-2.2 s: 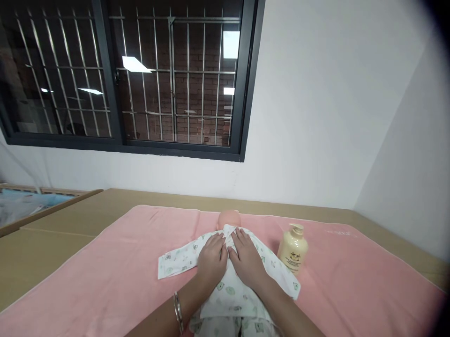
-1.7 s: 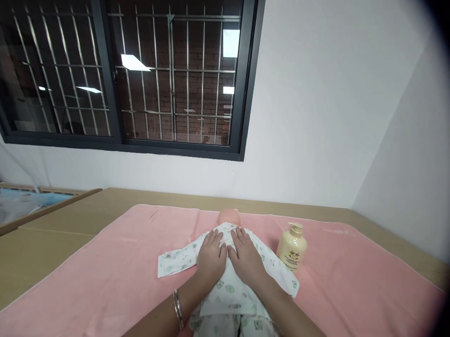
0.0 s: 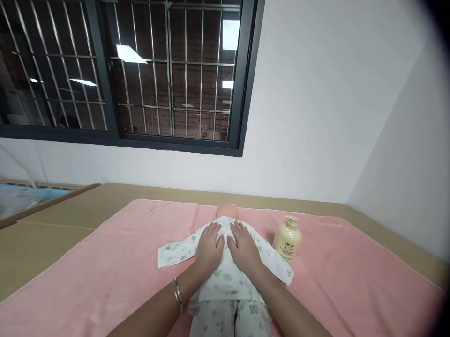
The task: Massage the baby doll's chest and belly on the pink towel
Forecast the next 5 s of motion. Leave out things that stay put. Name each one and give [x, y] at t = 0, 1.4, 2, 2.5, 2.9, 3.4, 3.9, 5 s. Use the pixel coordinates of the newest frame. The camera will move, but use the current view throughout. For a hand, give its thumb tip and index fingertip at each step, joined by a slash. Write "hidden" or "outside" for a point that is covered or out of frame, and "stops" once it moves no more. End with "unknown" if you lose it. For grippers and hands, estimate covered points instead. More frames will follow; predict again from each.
left hand: [220, 235]/[221, 225] [221, 237]/[224, 232] [220, 236]/[220, 223] [221, 236]/[221, 223] [221, 236]/[223, 227] [221, 236]/[224, 236] [221, 236]/[221, 224] [220, 236]/[222, 236]
right hand: [230, 236]/[232, 224] [234, 232]/[232, 222] [230, 239]/[230, 227] [231, 234]/[233, 223] [232, 237]/[235, 226] [232, 236]/[231, 224] [229, 243]/[232, 233] [230, 237]/[231, 224]

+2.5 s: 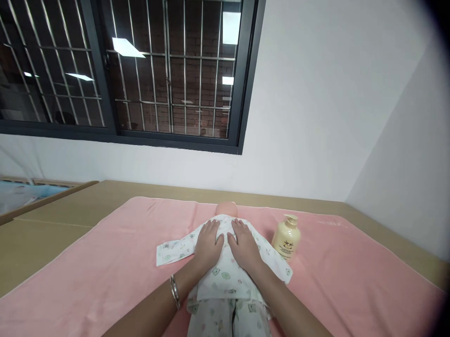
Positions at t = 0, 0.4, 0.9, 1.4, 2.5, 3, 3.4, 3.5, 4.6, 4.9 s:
left hand: [220, 235]/[220, 222] [220, 234]/[222, 226] [219, 235]/[222, 235] [220, 234]/[220, 223] [219, 235]/[221, 235] [220, 234]/[218, 222] [220, 233]/[220, 226] stops
right hand: [230, 233]/[232, 221] [231, 236]/[234, 225] [230, 235]/[230, 222] [228, 242]/[230, 232] [229, 236]/[230, 222] [227, 240]/[230, 230] [228, 237]/[229, 225] [229, 235]/[230, 223] stops

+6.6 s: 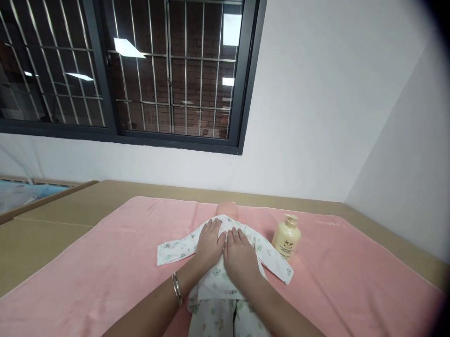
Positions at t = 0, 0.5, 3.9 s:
left hand: [222, 232]/[222, 222] [222, 233]/[224, 233] unknown
right hand: [226, 245]/[225, 231] [231, 231]/[230, 220] unknown

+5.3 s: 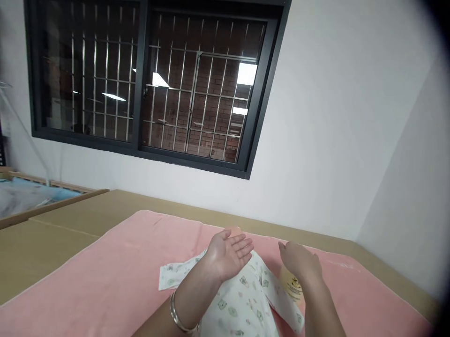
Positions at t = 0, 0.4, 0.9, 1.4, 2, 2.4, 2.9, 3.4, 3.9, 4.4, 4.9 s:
left hand: [234, 232]/[245, 235] [230, 232]/[241, 234] [209, 221]/[231, 220] [245, 250]/[259, 245] [205, 220]/[225, 211] [213, 217]/[217, 210] [238, 239]/[239, 232] [227, 251]/[228, 240] [228, 256]/[231, 247] stops
right hand: [284, 242]/[284, 254] [279, 240]/[281, 238] [195, 308]/[213, 245] [217, 321]/[244, 246] [177, 314]/[184, 271] [226, 264]/[221, 238] [238, 255]/[243, 247] [236, 262]/[239, 248] [237, 258]/[239, 244] [238, 263]/[239, 256] [238, 259]/[238, 246]

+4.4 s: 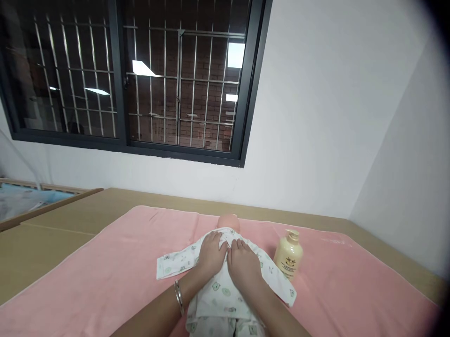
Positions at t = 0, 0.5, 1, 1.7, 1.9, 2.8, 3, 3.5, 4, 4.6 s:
right hand: [231, 249]/[232, 242] [231, 246]/[231, 233] [233, 243]/[231, 236] [232, 245]/[232, 235] [232, 246]/[233, 234] [233, 246]/[230, 240] [231, 250]/[228, 245] [233, 246]/[232, 234] [233, 246]/[232, 234] [230, 251]/[228, 241]

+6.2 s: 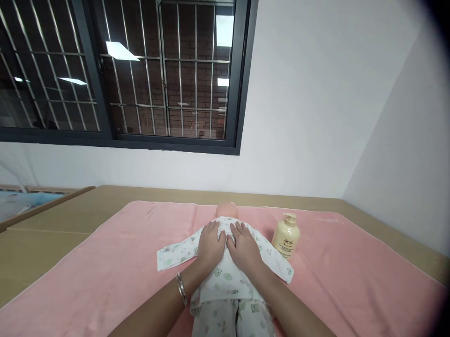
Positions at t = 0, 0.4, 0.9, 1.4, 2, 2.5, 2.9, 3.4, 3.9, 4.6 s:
left hand: [221, 231]/[220, 222] [222, 233]/[226, 232] [221, 232]/[221, 222] [220, 230]/[221, 220] [218, 230]/[218, 220] [224, 226]/[223, 217] [259, 203]/[272, 209] [260, 211]/[276, 217] [229, 220]/[242, 224] [212, 209]/[231, 210]
right hand: [230, 235]/[231, 224] [231, 234]/[231, 221] [226, 244]/[227, 231] [234, 231]/[234, 217] [231, 235]/[228, 223] [251, 227]/[248, 214] [294, 211]/[287, 204] [282, 215]/[281, 219] [273, 215]/[279, 215] [190, 296]/[210, 235]

